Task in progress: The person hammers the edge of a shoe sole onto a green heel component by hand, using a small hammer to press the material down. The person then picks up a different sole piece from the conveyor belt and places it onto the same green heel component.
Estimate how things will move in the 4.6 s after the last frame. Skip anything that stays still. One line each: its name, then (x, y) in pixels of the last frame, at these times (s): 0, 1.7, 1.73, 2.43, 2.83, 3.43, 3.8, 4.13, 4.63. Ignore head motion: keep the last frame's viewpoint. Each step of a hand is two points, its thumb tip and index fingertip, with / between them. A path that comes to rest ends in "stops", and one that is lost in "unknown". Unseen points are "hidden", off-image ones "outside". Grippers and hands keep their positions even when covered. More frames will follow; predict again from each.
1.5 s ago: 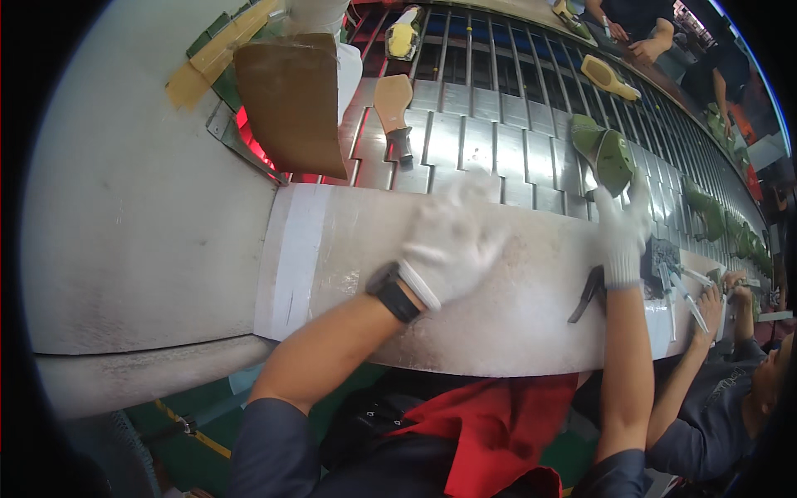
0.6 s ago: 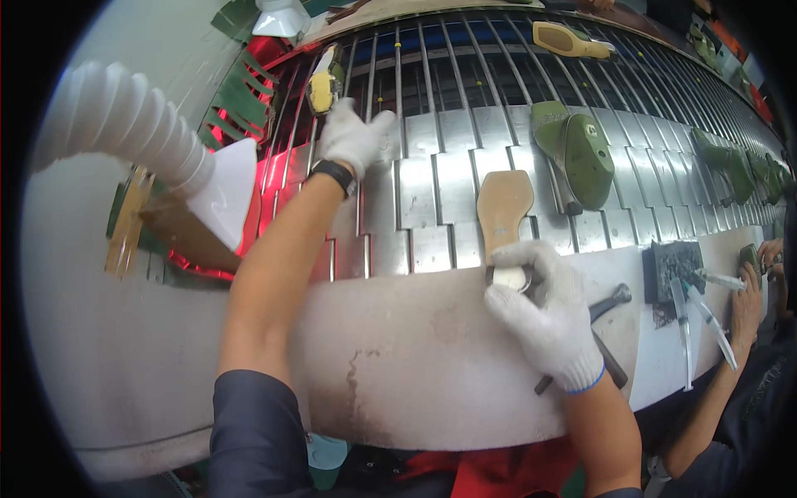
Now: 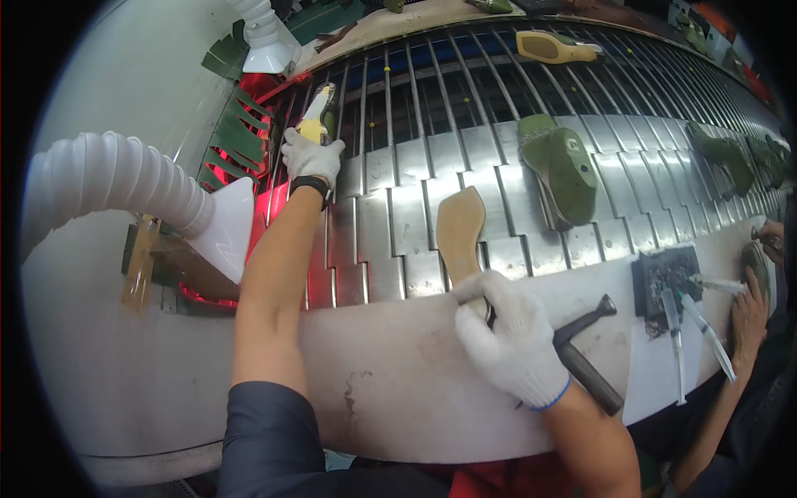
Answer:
tan sole with silver heel: (463, 249) (467, 363) (465, 385) outside (412, 491) outside outside outside outside
silver shoe upper on green last: (316, 118) (302, 388) (288, 404) outside outside outside outside outside outside
left hand: (343, 141)/(292, 128) (287, 417)/(266, 391) (273, 422)/(251, 394) (270, 470)/(258, 412) outside outside outside outside outside
right hand: (473, 308)/(470, 293) (480, 412)/(493, 398) (488, 430)/(498, 418) outside outside outside outside outside outside

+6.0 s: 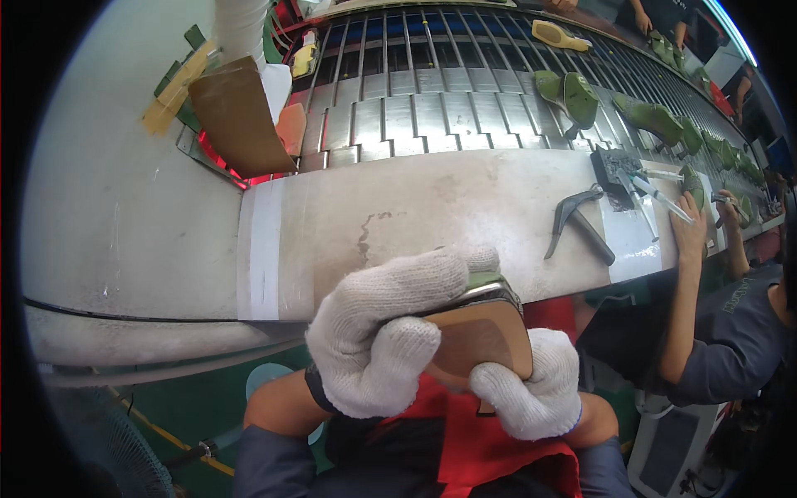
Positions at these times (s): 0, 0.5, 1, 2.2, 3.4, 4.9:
tan sole with silver heel: (479, 346) (446, 369) (361, 339) (419, 251) (367, 258) (417, 261)
silver shoe upper on green last: (479, 296) (420, 303) (381, 286) (390, 257) (368, 221) (391, 260)
left hand: (420, 338)/(437, 257) (418, 320)/(389, 283) (335, 289)/(298, 248) (375, 163)/(391, 159) (319, 150)/(404, 194) (404, 159)/(429, 166)
right hand: (462, 369)/(465, 364) (411, 397)/(415, 365) (391, 355)/(412, 349) (482, 303)/(487, 268) (400, 264)/(369, 206) (400, 215)/(421, 202)

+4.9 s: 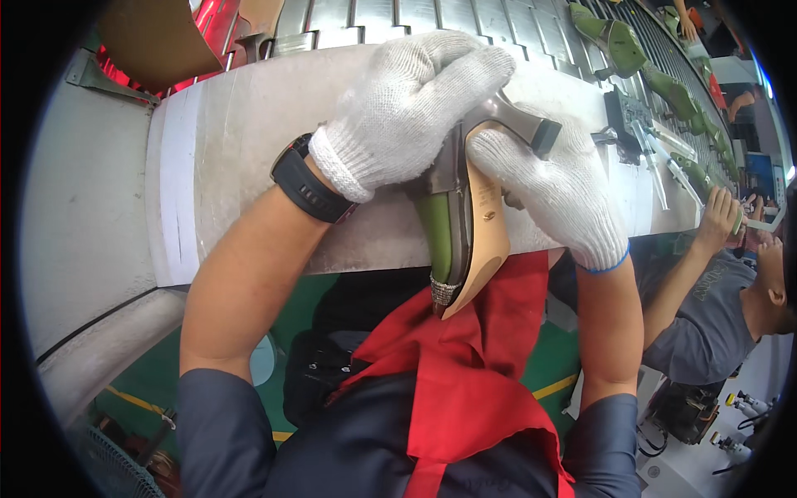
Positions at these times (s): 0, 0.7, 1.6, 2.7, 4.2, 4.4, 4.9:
tan sole with silver heel: (487, 205) (492, 209) (452, 244) (445, 265) (511, 185) (518, 174) (516, 177)
silver shoe upper on green last: (445, 199) (449, 203) (454, 197) (445, 198) (492, 176) stops
small dark hammer: (596, 164) (596, 164) (596, 164) (596, 164) (559, 226) (573, 232) (594, 208)
left hand: (496, 61)/(508, 76) (500, 66)/(505, 75) (431, 264)/(424, 192) (454, 277)/(455, 212) (476, 212)/(529, 111) (478, 219)/(532, 117) (477, 221)/(519, 116)
right hand: (470, 138)/(488, 120) (461, 165)/(472, 124) (480, 225)/(487, 146) (476, 231)/(470, 159) (562, 206)/(561, 179) (573, 224)/(573, 185) (574, 185)/(574, 154)

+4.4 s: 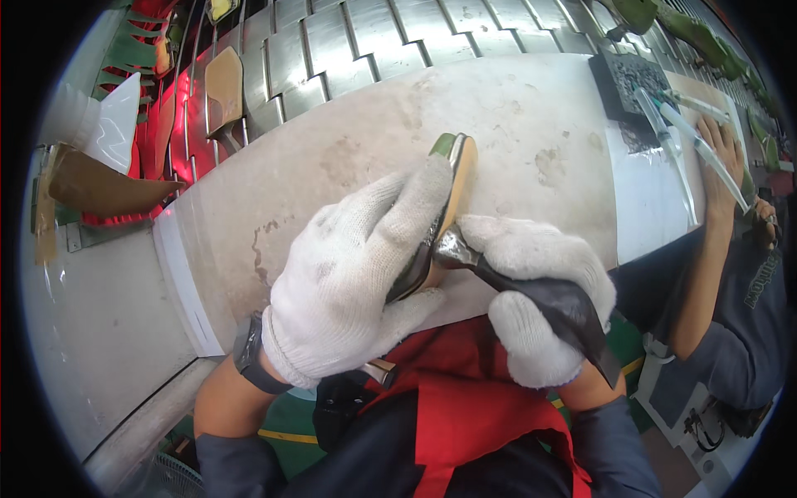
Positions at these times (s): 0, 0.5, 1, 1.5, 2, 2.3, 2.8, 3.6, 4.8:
tan sole with silver heel: (446, 237) (439, 243) (447, 232) (419, 277) (396, 300) (381, 310) (404, 286) (327, 252) (309, 385)
silver shoe upper on green last: (417, 243) (412, 244) (422, 247) (406, 263) (372, 265) (373, 268) (362, 268) (269, 248) (270, 395)
small dark hammer: (536, 293) (544, 251) (534, 295) (433, 389) (434, 387) (428, 395) (435, 382) (554, 185) outside
left hand: (420, 291)/(436, 162) (417, 294)/(413, 171) (426, 287)/(421, 159) (408, 290)/(403, 166) (364, 283)/(370, 202) (366, 285)/(376, 211) (351, 265)/(362, 188) (340, 254)/(229, 142) (402, 454)/(370, 438)
right hand: (495, 309)/(500, 248) (482, 262)/(483, 209) (472, 283)/(462, 234) (399, 349)/(390, 332) (406, 358)/(390, 334) (400, 372)/(381, 349) (386, 363)/(378, 346) (515, 141)/(498, 132) outside

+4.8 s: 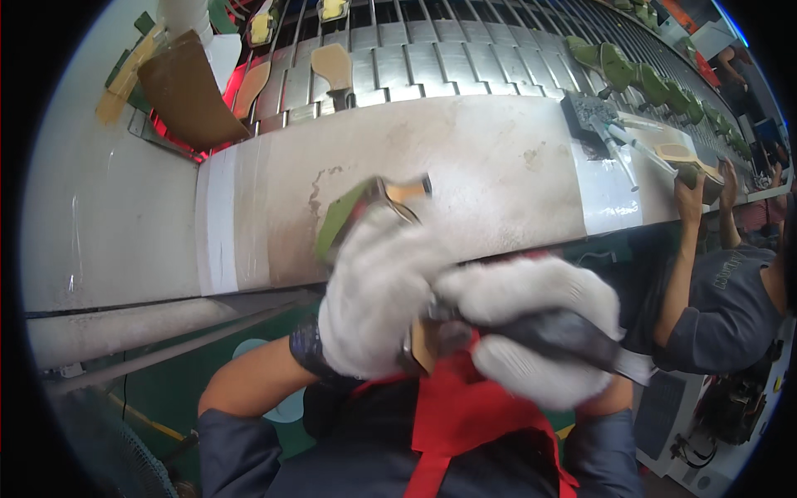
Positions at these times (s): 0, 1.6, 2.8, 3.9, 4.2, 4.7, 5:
tan sole with silver heel: (408, 218) (388, 193) (383, 194) (387, 209) (378, 179) (379, 186) (374, 189)
silver shoe upper on green last: (361, 237) (355, 202) (353, 193) (351, 211) (352, 189) (354, 197) (353, 202)
small dark hammer: (542, 334) (485, 290) (485, 254) (425, 152) (449, 136) (423, 131) (430, 145)
left hand: (458, 326)/(458, 252) (403, 260)/(400, 232) (393, 258)/(389, 232) (401, 256)/(396, 256) (366, 254)/(337, 136) (386, 251)/(340, 127) (384, 255)/(338, 134)
right hand: (483, 343)/(474, 306) (437, 289)/(437, 267) (433, 263)/(430, 218) (383, 154)/(371, 147) (447, 85)/(421, 111) (400, 119)/(389, 113) (407, 121)/(402, 141)

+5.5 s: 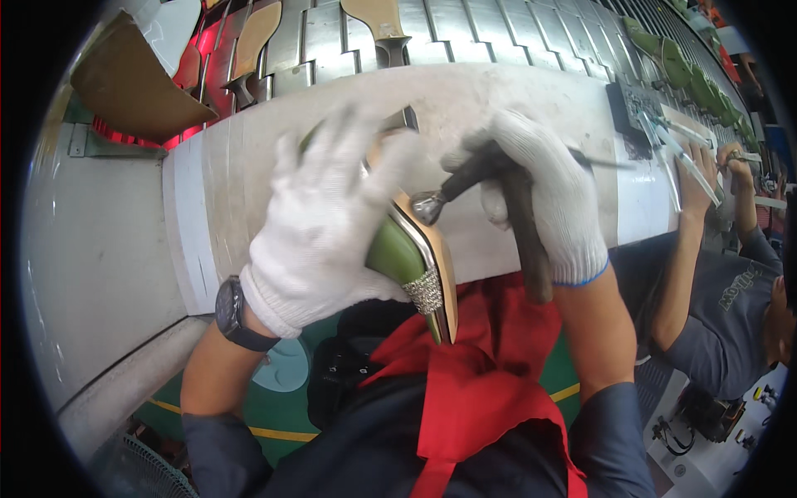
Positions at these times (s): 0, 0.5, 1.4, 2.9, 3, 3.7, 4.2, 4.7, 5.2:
tan sole with silver heel: (425, 228) (439, 255) (428, 234) outside stops
silver shoe upper on green last: (389, 237) (391, 238) (379, 220) outside stops
small dark hammer: (513, 181) (531, 253) (550, 162) stops
tan sole with silver heel: (380, 22) (380, 22) (380, 22) outside outside outside stops
tan sole with silver heel: (253, 45) (253, 45) (253, 45) (253, 45) (253, 45) (388, 61) (384, 71) (373, 64) (460, 101)
silver shoe upper on green last: hidden hidden outside outside outside outside outside outside (219, 185)
left hand: (388, 262)/(402, 139) (406, 272)/(434, 204) (408, 277)/(406, 176) (438, 36)/(415, 31) (461, 28)/(432, 13) (369, 33)/(359, 60) outside outside (251, 243)/(161, 220)
right hand: (496, 111)/(469, 146) (519, 202)/(474, 208) (504, 247)/(524, 192) (475, 133)/(480, 129) (479, 134)/(483, 130) (365, 126)/(370, 34) (361, 149)/(365, 111) (366, 118)/(363, 69) (455, 176)/(458, 97)

